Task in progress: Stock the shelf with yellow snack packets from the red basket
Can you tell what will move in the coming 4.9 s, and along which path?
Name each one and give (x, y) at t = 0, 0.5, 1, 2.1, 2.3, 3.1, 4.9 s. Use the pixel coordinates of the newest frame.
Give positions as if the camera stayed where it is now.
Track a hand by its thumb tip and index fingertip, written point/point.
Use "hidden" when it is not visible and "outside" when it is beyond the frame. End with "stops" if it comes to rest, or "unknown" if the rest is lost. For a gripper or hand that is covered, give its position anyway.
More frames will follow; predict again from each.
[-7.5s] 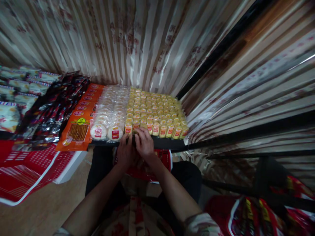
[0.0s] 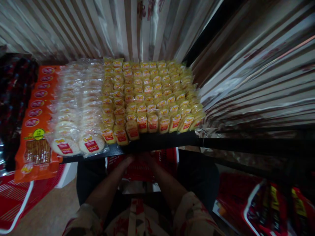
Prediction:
yellow snack packet with red label: hidden (141, 153) (141, 166) (133, 168) (136, 166) (146, 131) (143, 128)

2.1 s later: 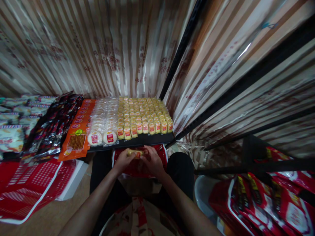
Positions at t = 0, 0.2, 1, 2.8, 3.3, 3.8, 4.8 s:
yellow snack packet with red label: (135, 153) (137, 150) (142, 131) stops
left hand: (136, 153)/(133, 156) (138, 148)/(136, 151) (139, 140)/(140, 134) unknown
right hand: (142, 157)/(142, 148) (139, 156)/(140, 146) (142, 134)/(145, 133) unknown

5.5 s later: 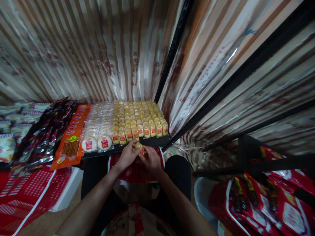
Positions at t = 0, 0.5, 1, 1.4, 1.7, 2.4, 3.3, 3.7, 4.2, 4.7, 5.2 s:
yellow snack packet with red label: (139, 148) (142, 133) (142, 131) (141, 123) stops
left hand: (139, 148)/(138, 142) (136, 143)/(139, 140) (134, 145)/(138, 139) (130, 142)/(126, 134) (132, 140)/(125, 132) (131, 137)/(126, 129) (131, 134)/(126, 126) (131, 134)/(126, 126) (131, 134)/(126, 125) (131, 135)/(126, 125) (130, 136)/(130, 128)
right hand: (141, 154)/(141, 146) (142, 137)/(145, 134) (141, 136)/(144, 135) (143, 138)/(141, 138) (142, 136)/(142, 131) (135, 135)/(140, 125) unknown

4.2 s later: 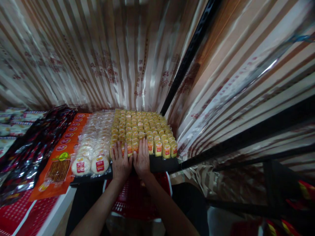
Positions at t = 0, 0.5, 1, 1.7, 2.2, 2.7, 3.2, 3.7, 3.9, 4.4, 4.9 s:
left hand: (131, 155)/(125, 144) (131, 156)/(126, 144) (130, 157)/(130, 147) (128, 159)/(132, 151) (134, 161)/(139, 153) (136, 159)/(138, 151) (135, 159)/(136, 151) (138, 158)/(143, 148) stops
right hand: (135, 152)/(141, 141) (141, 154)/(142, 143) (144, 164)/(141, 151) (144, 162)/(140, 148) (143, 161)/(140, 149) (142, 161)/(140, 149) (142, 160)/(140, 149) (142, 161)/(140, 149) (142, 161)/(141, 149) (149, 162)/(150, 149) (147, 160)/(147, 146)

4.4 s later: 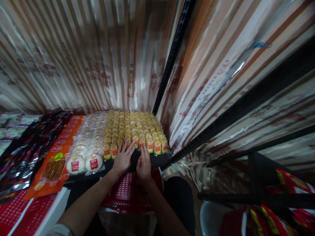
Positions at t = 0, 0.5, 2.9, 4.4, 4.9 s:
left hand: (129, 155)/(137, 145) (129, 154)/(136, 145) (148, 151)/(150, 143) (149, 155)/(151, 146) (149, 155)/(152, 146)
right hand: (140, 158)/(141, 145) (139, 156)/(139, 143) (143, 155)/(143, 145) (159, 157)/(165, 147) (159, 155)/(164, 145)

